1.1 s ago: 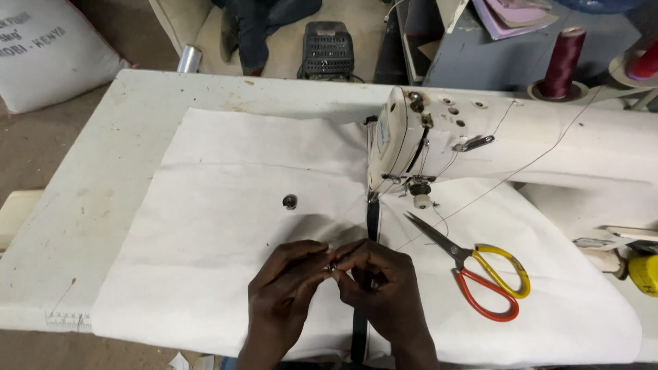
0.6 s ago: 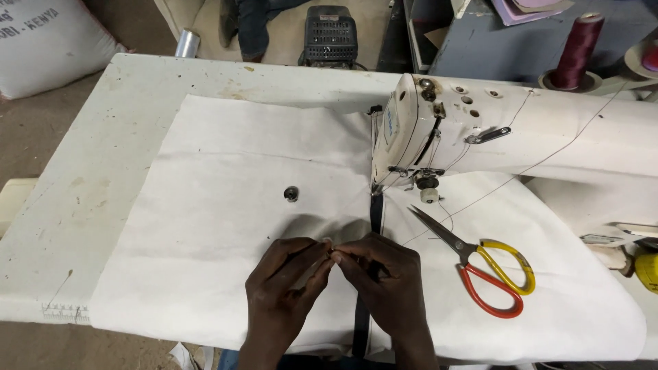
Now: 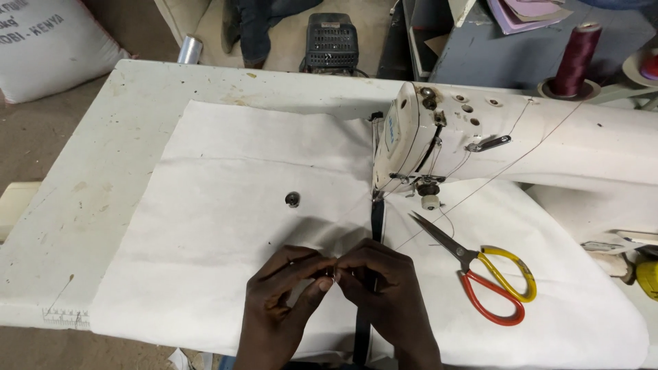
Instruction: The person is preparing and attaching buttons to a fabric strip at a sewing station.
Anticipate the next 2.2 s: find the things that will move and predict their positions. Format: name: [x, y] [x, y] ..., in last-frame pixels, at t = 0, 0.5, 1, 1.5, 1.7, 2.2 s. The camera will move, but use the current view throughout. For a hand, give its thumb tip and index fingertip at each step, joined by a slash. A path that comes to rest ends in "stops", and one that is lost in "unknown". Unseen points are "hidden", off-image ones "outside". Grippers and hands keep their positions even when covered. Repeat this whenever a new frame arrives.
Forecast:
small metal bobbin with thread: [333, 274] [339, 271] [321, 267] [334, 275] [333, 270] [329, 271]
left hand: [328, 277]/[337, 262] [337, 282]/[342, 266] [320, 261]/[316, 246] [333, 285]/[337, 268] [334, 284]/[334, 264] [330, 276]/[335, 258]
right hand: [336, 272]/[334, 270] [345, 254]/[343, 251] [328, 268]/[328, 273] [341, 273]/[339, 267] [338, 258]/[335, 255] [342, 274]/[344, 269]

